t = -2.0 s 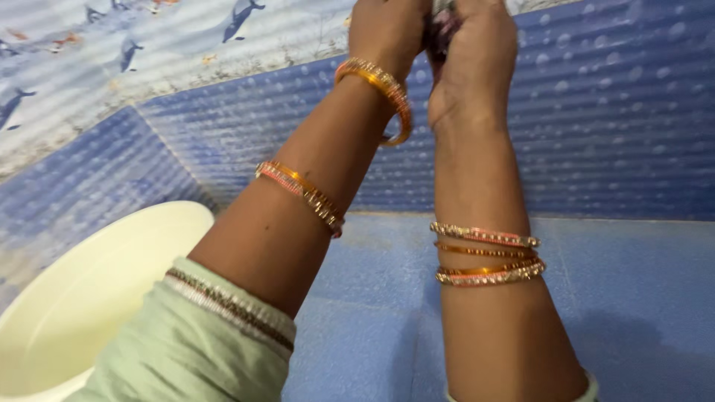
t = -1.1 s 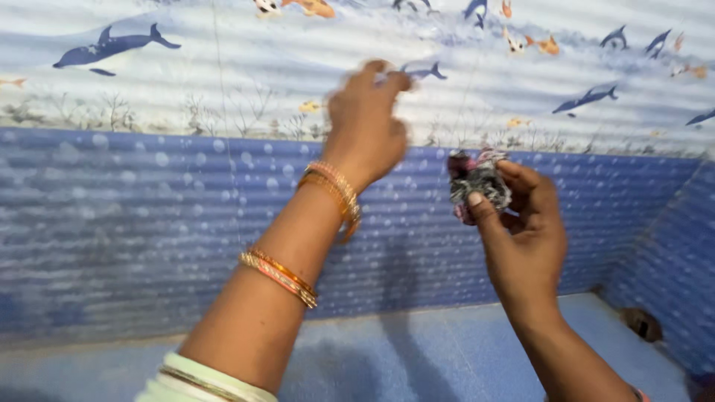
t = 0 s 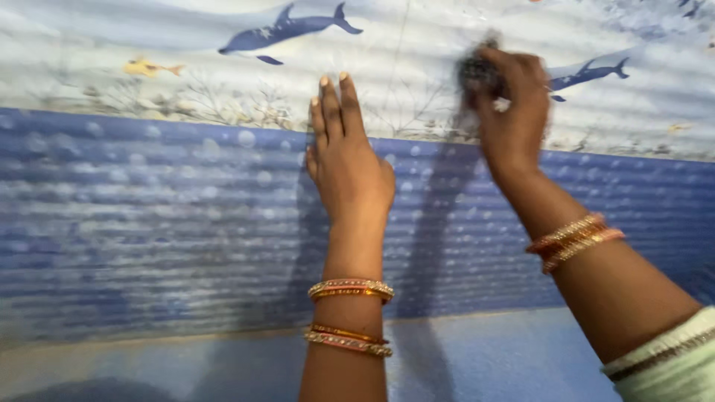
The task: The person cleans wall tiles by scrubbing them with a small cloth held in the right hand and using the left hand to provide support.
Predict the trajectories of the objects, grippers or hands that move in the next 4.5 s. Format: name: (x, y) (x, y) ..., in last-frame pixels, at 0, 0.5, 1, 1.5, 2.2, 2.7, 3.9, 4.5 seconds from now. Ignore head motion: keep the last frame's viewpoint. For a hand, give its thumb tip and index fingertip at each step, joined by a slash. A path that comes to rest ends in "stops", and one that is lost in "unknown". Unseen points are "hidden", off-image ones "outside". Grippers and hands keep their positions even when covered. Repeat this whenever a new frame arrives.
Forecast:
small crumpled grey patterned cloth: (480, 74) (509, 100) (603, 148) (543, 120) (527, 74) (688, 75) (638, 78) (527, 111)
left hand: (376, 157)/(344, 75) (394, 181)/(409, 107) (508, 129)/(541, 80) (427, 132)/(420, 63) (428, 118)/(409, 64) (439, 152)/(408, 69) (436, 168)/(422, 77) (391, 164)/(381, 97)
right hand: (480, 85)/(480, 51) (449, 135)/(506, 94) (559, 145)/(598, 143) (478, 145)/(535, 116) (461, 114)/(514, 72) (629, 94)/(682, 64) (571, 83)/(637, 63) (498, 149)/(515, 110)

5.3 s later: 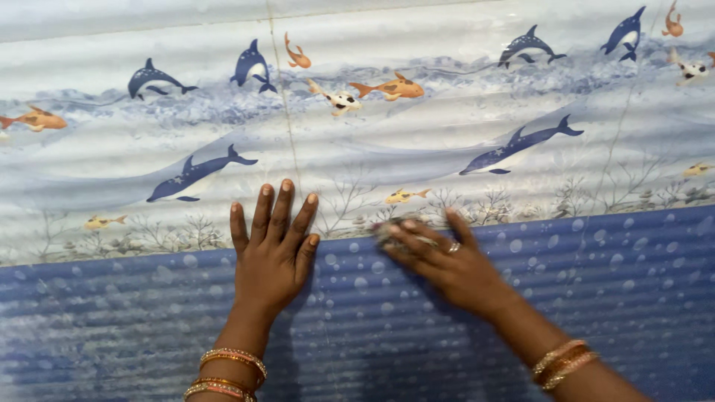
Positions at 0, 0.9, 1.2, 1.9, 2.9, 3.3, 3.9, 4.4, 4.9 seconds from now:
small crumpled grey patterned cloth: (400, 234) (350, 239) (508, 216) (509, 205) (511, 241) (605, 231) (503, 224) (531, 181) (396, 187)
left hand: (315, 235)/(314, 196) (340, 236)/(341, 195) (367, 242)/(361, 193) (434, 247)/(409, 200) (425, 262)/(412, 214) (407, 255)/(397, 214) (404, 258)/(394, 211) (344, 245)/(320, 202) (341, 243)/(320, 198)
right hand: (422, 261)/(386, 248) (359, 268)/(328, 254) (506, 251)/(491, 224) (481, 241)/(484, 202) (493, 283)/(492, 243) (547, 258)/(591, 221) (482, 258)/(484, 220) (467, 207)/(524, 169) (385, 228)/(387, 184)

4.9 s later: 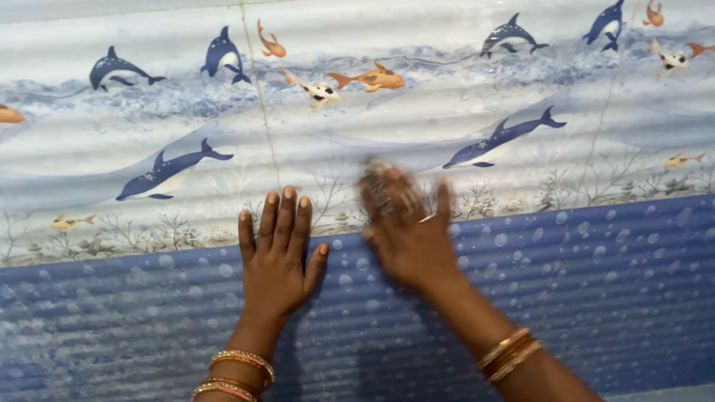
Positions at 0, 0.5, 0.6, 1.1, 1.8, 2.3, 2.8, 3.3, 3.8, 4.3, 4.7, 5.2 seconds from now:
small crumpled grey patterned cloth: (381, 183) (492, 100) (430, 102) (474, 116) (401, 157) (628, 132) (423, 202) (623, 174) (405, 229) (489, 209) (349, 245) (413, 242)
left hand: (323, 241)/(301, 195) (320, 234)/(278, 181) (318, 234)/(276, 181) (372, 200)/(340, 139) (383, 194)/(370, 138) (406, 246)/(407, 179) (415, 252)/(406, 185) (396, 258)/(360, 186) (397, 262)/(362, 188) (347, 262)/(334, 210) (347, 268)/(336, 211) (326, 290)/(348, 253)
right hand: (370, 226)/(371, 180) (445, 135)/(479, 87) (413, 155)/(413, 101) (477, 159)/(483, 117) (401, 192)/(394, 159) (605, 153)/(632, 126) (433, 232)/(423, 206) (600, 190)/(632, 171) (413, 264)/(401, 239) (503, 238)/(486, 218) (361, 278)/(344, 256) (433, 269)/(406, 255)

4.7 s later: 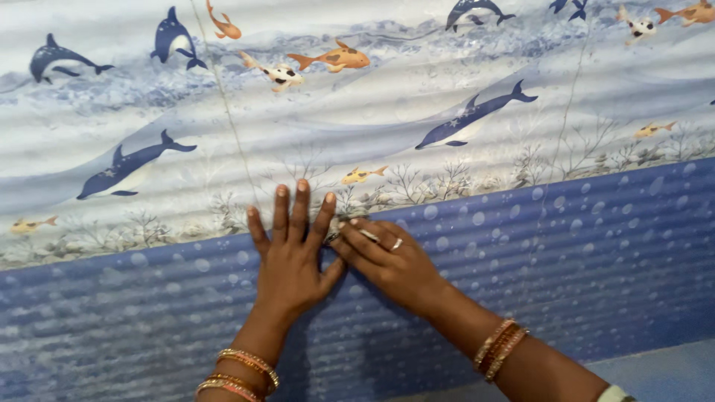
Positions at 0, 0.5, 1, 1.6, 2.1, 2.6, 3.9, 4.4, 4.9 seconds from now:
small crumpled grey patterned cloth: (344, 230) (408, 223) (303, 236) (358, 252) (292, 254) (320, 258) (321, 274) (436, 269) (401, 267)
left hand: (344, 253)/(329, 196) (323, 276)/(344, 238) (297, 297)/(316, 255) (341, 313)/(367, 269) (289, 309)/(304, 268) (319, 317)/(327, 273) (323, 333)/(326, 288) (411, 326)/(443, 284) (375, 315)/(399, 278)
right hand: (358, 262)/(340, 241) (428, 249)/(401, 236) (317, 273)/(308, 260) (382, 282)/(365, 274) (315, 280)/(303, 275) (344, 283)/(327, 278) (343, 301)/(325, 295) (463, 296)/(447, 289) (406, 291)/(396, 289)

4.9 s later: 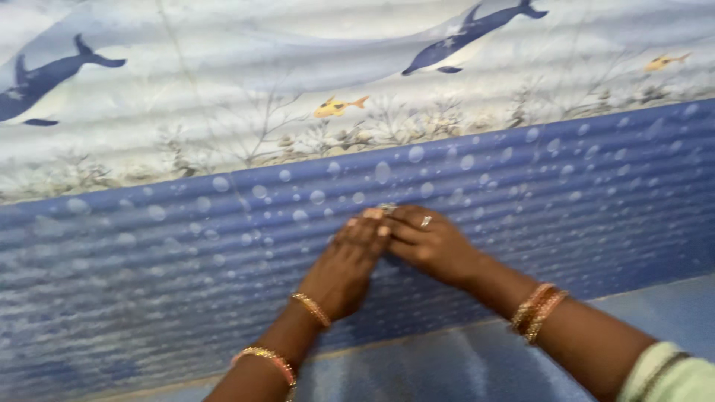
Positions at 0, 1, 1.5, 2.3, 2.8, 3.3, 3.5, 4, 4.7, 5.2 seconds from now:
small crumpled grey patterned cloth: (384, 212) (474, 199) (540, 204) (541, 185) (467, 230) (550, 208) (490, 220) (436, 219) (297, 257) (367, 250)
left hand: (356, 263)/(382, 224) (378, 258)/(406, 216) (402, 252)/(443, 221) (427, 238)/(460, 195) (421, 250)/(458, 212) (404, 256)/(444, 226) (386, 263)/(427, 234) (316, 264)/(358, 240) (249, 313)/(284, 286) (210, 315)/(248, 298)
right hand: (390, 238)/(379, 235) (463, 216)/(483, 195) (530, 213)/(552, 195) (536, 203)/(547, 182) (456, 236)/(473, 220) (539, 208)/(567, 200) (481, 225)/(503, 216) (429, 232)/(447, 213) (297, 273)/(307, 255) (358, 256)/(377, 242)

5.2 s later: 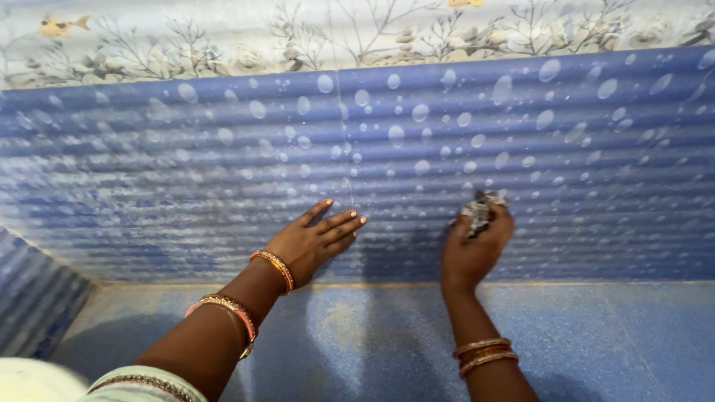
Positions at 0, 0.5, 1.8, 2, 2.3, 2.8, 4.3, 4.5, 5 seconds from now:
small crumpled grey patterned cloth: (480, 211) (338, 216) (501, 202) (430, 189) (346, 182) (404, 165) (211, 158) (231, 171) (297, 168)
left hand: (319, 249)/(352, 240) (311, 259)/(313, 252) (388, 243)/(423, 227) (344, 233)/(392, 213) (305, 241)/(334, 204) (367, 222)/(395, 179) (274, 210)/(208, 166) (292, 220)/(229, 179) (348, 230)/(301, 175)
right hand: (470, 217)/(494, 205) (346, 235)/(344, 210) (483, 203)/(514, 193) (411, 209)/(438, 180) (349, 222)/(345, 187) (378, 201)/(400, 169) (250, 212)/(211, 169) (277, 222)/(231, 188) (346, 212)/(304, 181)

